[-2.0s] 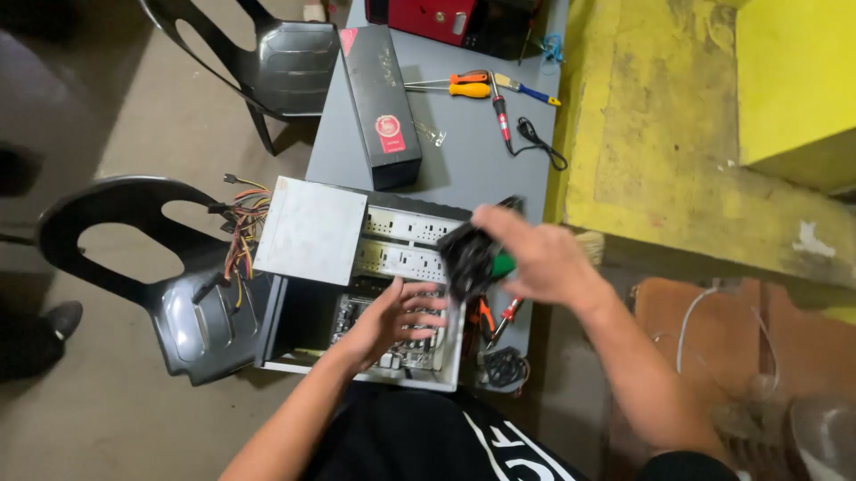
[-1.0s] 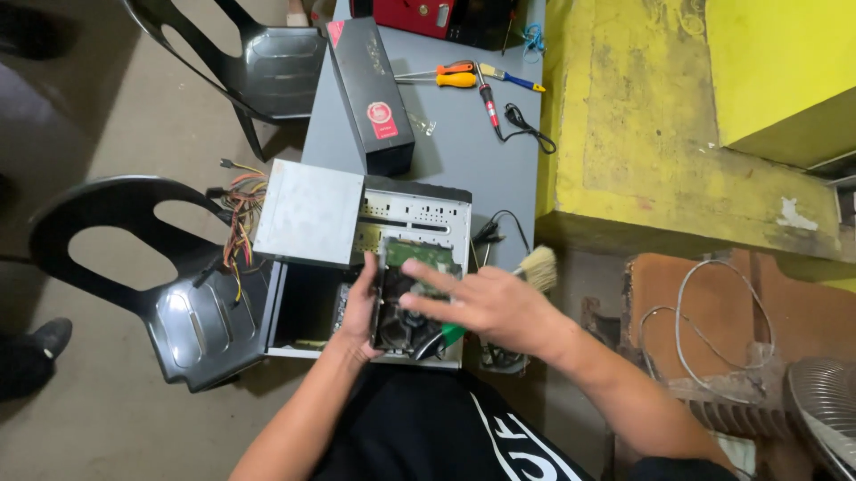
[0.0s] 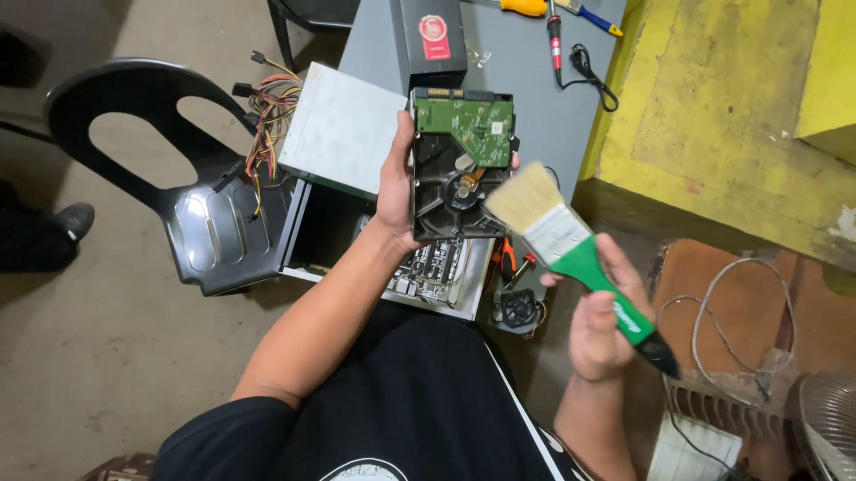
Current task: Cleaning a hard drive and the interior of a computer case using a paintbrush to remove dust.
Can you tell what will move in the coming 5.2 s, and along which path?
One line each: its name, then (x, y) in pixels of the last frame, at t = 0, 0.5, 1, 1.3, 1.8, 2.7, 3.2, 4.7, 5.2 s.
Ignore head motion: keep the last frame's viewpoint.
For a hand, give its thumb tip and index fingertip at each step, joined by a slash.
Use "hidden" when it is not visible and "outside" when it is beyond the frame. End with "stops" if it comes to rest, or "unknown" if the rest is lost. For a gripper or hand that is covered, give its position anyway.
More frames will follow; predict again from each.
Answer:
hard drive with green circuit board: (461, 164) (464, 179) (470, 186) (481, 198) (486, 192) (474, 192) (470, 181) (418, 146) (427, 151)
green-handled paintbrush: (579, 262) (580, 261) (573, 267) (540, 265) (564, 251) (543, 304) (547, 313) (429, 369) (592, 279)
left hand: (395, 91)/(461, 144) (411, 121)/(457, 164) (419, 136)/(465, 173) (432, 162)/(488, 186) (432, 168)/(492, 186) (417, 142)/(510, 174) (398, 131)/(513, 153) (348, 116)/(456, 108) (349, 118)/(477, 116)
right hand: (604, 295)/(606, 237) (602, 277)/(589, 231) (594, 261)/(555, 236) (580, 253)/(523, 247) (576, 253)/(548, 223) (532, 309)/(523, 262) (549, 326)/(524, 275) (456, 385)/(443, 384) (607, 294)/(589, 254)

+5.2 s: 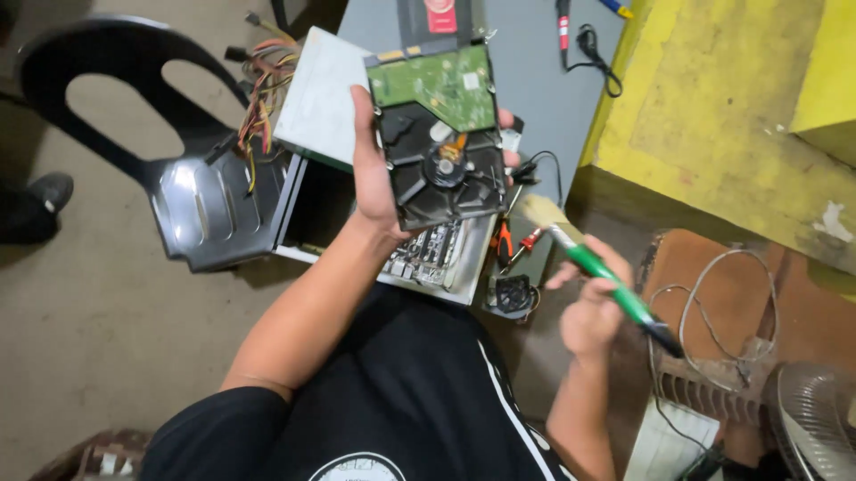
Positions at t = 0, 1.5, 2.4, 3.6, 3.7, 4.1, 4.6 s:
hard drive with green circuit board: (436, 132) (590, 156) (499, 121) (518, 147) (514, 144) (512, 138) (452, 152)
green-handled paintbrush: (595, 270) (602, 200) (589, 187) (581, 206) (584, 204) (613, 189) (633, 212)
left hand: (356, 94)/(490, 97) (573, 199)/(621, 134) (418, 91)/(538, 79) (453, 185)/(549, 121) (450, 185)/(545, 120) (439, 155)/(532, 102) (378, 131)/(479, 102)
right hand: (610, 286)/(592, 244) (605, 169)/(577, 149) (599, 179)/(585, 188) (571, 183)/(567, 177) (575, 178)/(572, 173) (627, 184)/(616, 187) (653, 228)/(651, 229)

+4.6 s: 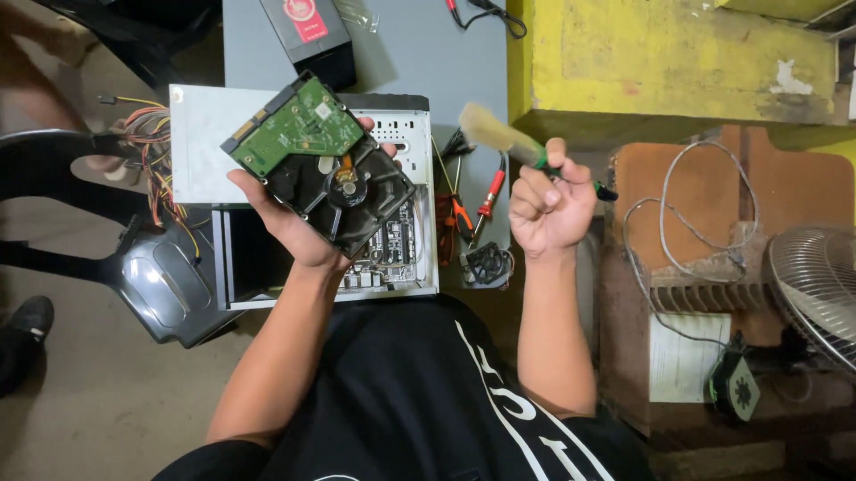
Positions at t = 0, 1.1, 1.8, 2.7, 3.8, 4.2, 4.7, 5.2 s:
hard drive with green circuit board: (321, 166) (275, 242) (280, 215) (491, 112) (482, 103) (488, 105) (491, 115) (490, 119)
green-handled paintbrush: (538, 156) (473, 158) (508, 155) (560, 205) (577, 170) (577, 173) (590, 186) (598, 206)
left hand: (232, 174)/(330, 108) (186, 241)/(284, 197) (192, 214)/(296, 165) (455, 73)/(507, 106) (439, 68)/(501, 73) (454, 77)/(507, 85) (457, 59)/(524, 70) (446, 66)/(515, 83)
right hand: (562, 166)/(559, 167) (465, 150)/(466, 151) (502, 151)/(511, 128) (548, 190)/(543, 159) (564, 160)/(573, 139) (577, 167)/(574, 146) (594, 171)/(579, 164) (594, 181)/(583, 177)

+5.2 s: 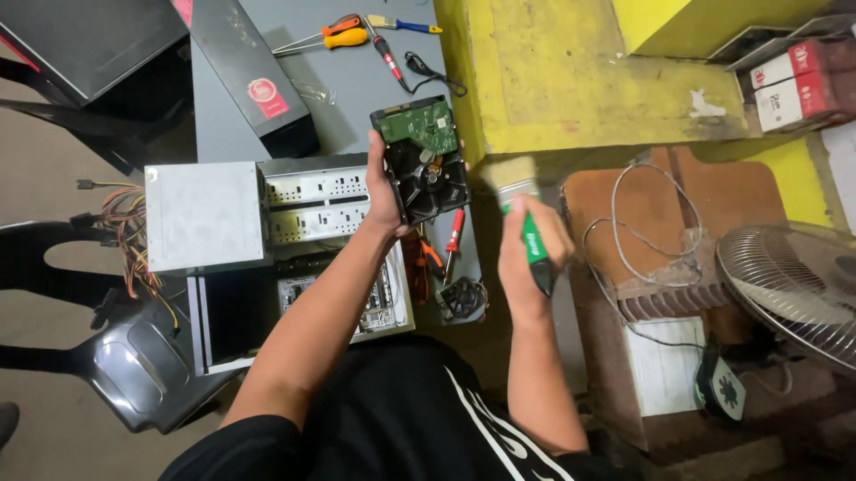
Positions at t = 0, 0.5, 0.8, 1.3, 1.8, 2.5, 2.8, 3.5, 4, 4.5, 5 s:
hard drive with green circuit board: (421, 160) (413, 158) (424, 153) (420, 149) (430, 149) (439, 168) (438, 168) (449, 179) (450, 193) (445, 172) (422, 158)
green-handled paintbrush: (526, 222) (530, 244) (475, 245) (493, 225) (455, 251) (496, 220) (502, 222) (536, 191) (496, 196) (464, 235) (439, 246)
left hand: (376, 123)/(438, 130) (357, 127)/(402, 154) (370, 123)/(427, 139) (378, 133)/(435, 124) (380, 131)/(428, 133) (392, 143)/(443, 155) (396, 133)/(434, 171) (403, 146)/(460, 163) (403, 147)/(465, 158) (392, 125)/(467, 134) (364, 125)/(431, 155)
right hand: (518, 201)/(509, 199) (522, 235)/(532, 197) (468, 229)/(468, 206) (489, 215)/(484, 199) (456, 234)/(455, 218) (478, 212)/(498, 193) (499, 204)/(513, 186) (511, 181)/(524, 160) (481, 182)/(488, 173) (437, 223)/(440, 204) (415, 237)/(411, 215)

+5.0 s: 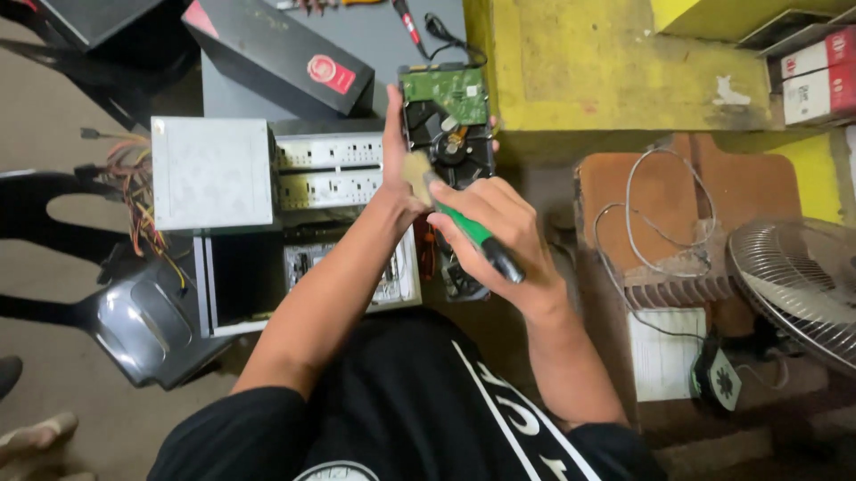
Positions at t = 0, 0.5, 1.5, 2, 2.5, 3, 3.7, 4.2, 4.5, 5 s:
hard drive with green circuit board: (448, 127) (449, 122) (474, 147) (461, 127) (468, 137) (468, 141) (498, 162) (464, 147) (457, 149) (421, 146)
green-handled paintbrush: (461, 220) (476, 219) (550, 226) (620, 184) (636, 188) (584, 199) (590, 199) (588, 198) (582, 203) (515, 245)
left hand: (390, 88)/(457, 125) (388, 80)/(474, 89) (433, 99)/(491, 113) (399, 90)/(491, 84) (415, 148)/(496, 129) (409, 163)/(490, 127) (445, 196)/(502, 124) (411, 170)/(483, 136) (404, 158)/(477, 120) (366, 147)/(448, 113)
right hand: (437, 211)/(435, 186) (459, 216)/(454, 203) (516, 217)/(513, 207) (607, 180)/(618, 163) (582, 180)/(649, 172) (554, 190)/(575, 180) (543, 198)/(561, 185) (558, 193)/(583, 184) (556, 203)/(575, 194) (503, 240)/(507, 227)

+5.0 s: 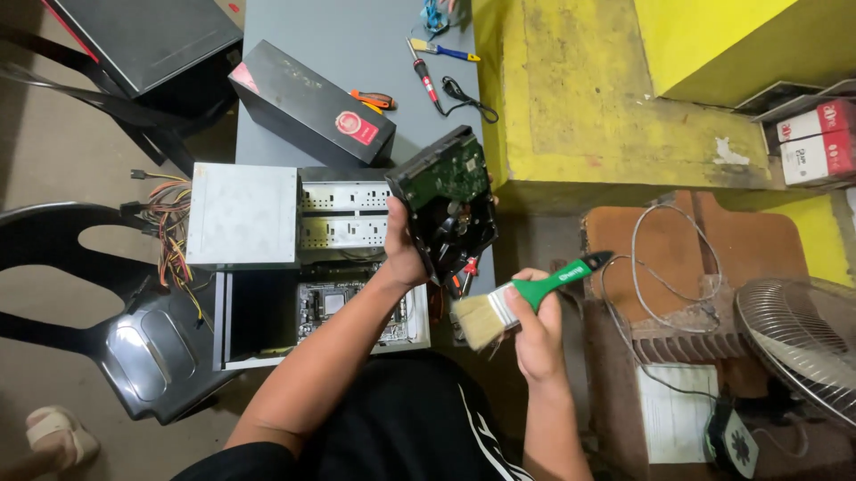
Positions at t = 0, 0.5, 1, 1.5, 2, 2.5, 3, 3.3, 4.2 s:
hard drive with green circuit board: (445, 203) (433, 201) (466, 196) (480, 198) (474, 188) (470, 185) (475, 186) (478, 187) (460, 180)
green-handled paintbrush: (528, 295) (570, 293) (562, 309) (524, 301) (556, 300) (527, 305) (547, 290) (526, 294) (500, 280)
left hand: (396, 202)/(471, 175) (368, 186)/(469, 171) (409, 148)/(483, 156) (419, 156)/(473, 179) (421, 138)/(476, 165) (409, 130)/(469, 142) (410, 148)/(472, 172) (424, 146)/(501, 151) (401, 150)/(465, 150)
right hand: (517, 290)/(520, 278) (547, 288)/(553, 272) (511, 293)/(530, 273) (491, 273)/(510, 263) (516, 275)/(533, 264) (495, 272)/(501, 271) (510, 266)/(527, 254) (481, 270)/(502, 297) (493, 243)/(506, 253)

